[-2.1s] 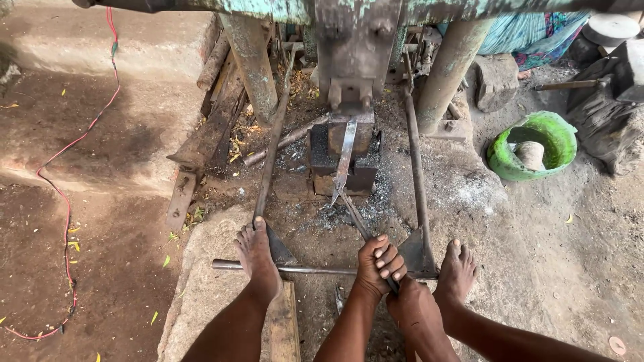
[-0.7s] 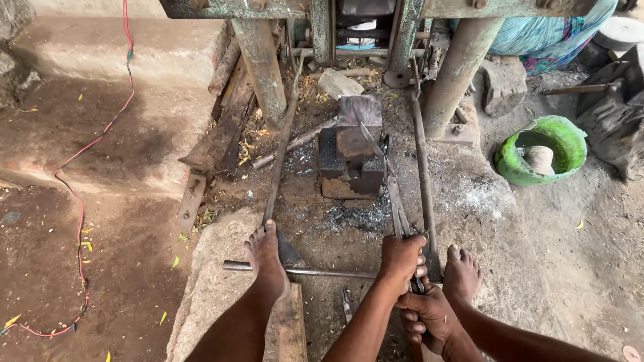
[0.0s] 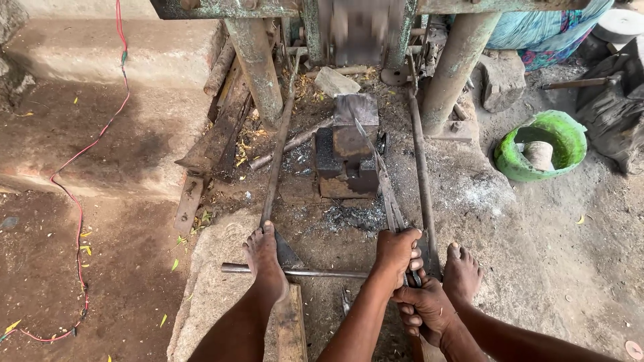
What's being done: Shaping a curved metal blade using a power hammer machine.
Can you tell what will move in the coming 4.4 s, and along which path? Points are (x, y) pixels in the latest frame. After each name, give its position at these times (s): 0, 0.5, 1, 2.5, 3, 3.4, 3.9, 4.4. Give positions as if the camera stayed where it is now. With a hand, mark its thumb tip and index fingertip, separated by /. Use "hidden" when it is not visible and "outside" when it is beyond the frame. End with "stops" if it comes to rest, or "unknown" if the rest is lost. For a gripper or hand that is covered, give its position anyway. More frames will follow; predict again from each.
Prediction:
long metal tongs: (394, 216) (401, 207) (384, 199) (394, 226) (387, 217) (392, 215) (389, 215) (388, 210)
slightly curved steel blade: (365, 136) (379, 138) (370, 139) (367, 153) (357, 140) (366, 139) stops
left hand: (421, 233)/(415, 241) (413, 232)/(408, 247) (391, 230)/(383, 235) (399, 263)/(394, 266) (413, 228)/(409, 244) (416, 233)/(414, 244) (413, 236)/(410, 244) (411, 231)/(407, 241)
right hand: (394, 293)/(398, 293) (450, 278)/(450, 247) (445, 274)/(446, 253) (446, 245)/(443, 245) (387, 299)/(391, 302) (384, 295)/(390, 300) (384, 296)/(391, 300) (379, 291)/(385, 296)

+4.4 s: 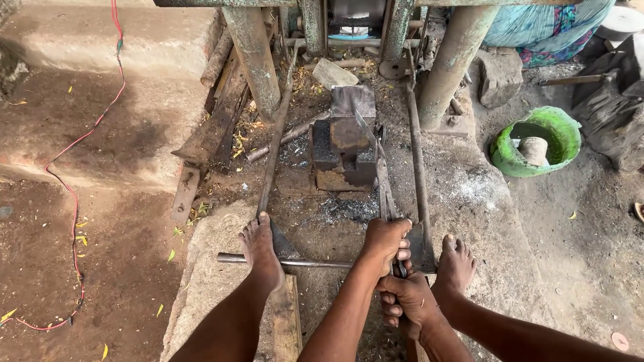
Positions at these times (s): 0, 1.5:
slightly curved steel blade: (367, 129) (364, 142)
left hand: (411, 224)/(406, 233) (392, 236)/(385, 247)

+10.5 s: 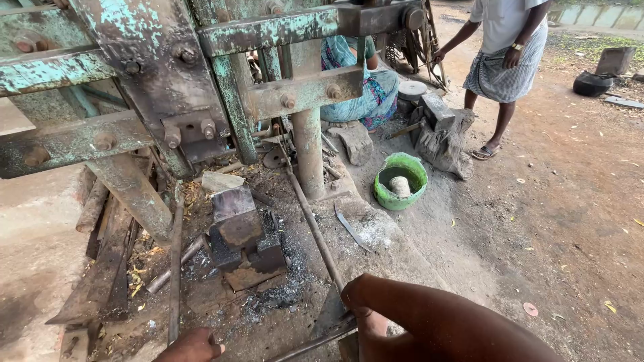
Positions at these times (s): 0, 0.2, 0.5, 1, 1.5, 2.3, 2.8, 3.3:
left hand: (220, 351)/(207, 350) (221, 349)/(209, 349) (221, 348)/(210, 349) (221, 345)/(208, 345) (220, 345)/(207, 346) (218, 347)/(204, 345) outside outside
right hand: (370, 313)/(363, 309) (368, 311)/(363, 307) (372, 311)/(366, 307) (372, 305)/(371, 301) (370, 306)/(369, 301) (367, 303)/(360, 306) (310, 302)/(302, 304) outside

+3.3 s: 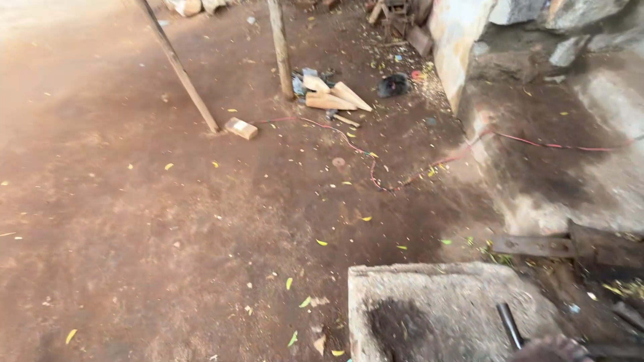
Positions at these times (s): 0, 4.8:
left hand: (355, 207)/(346, 196) (505, 286)/(483, 269)
right hand: (487, 260)/(478, 256) outside

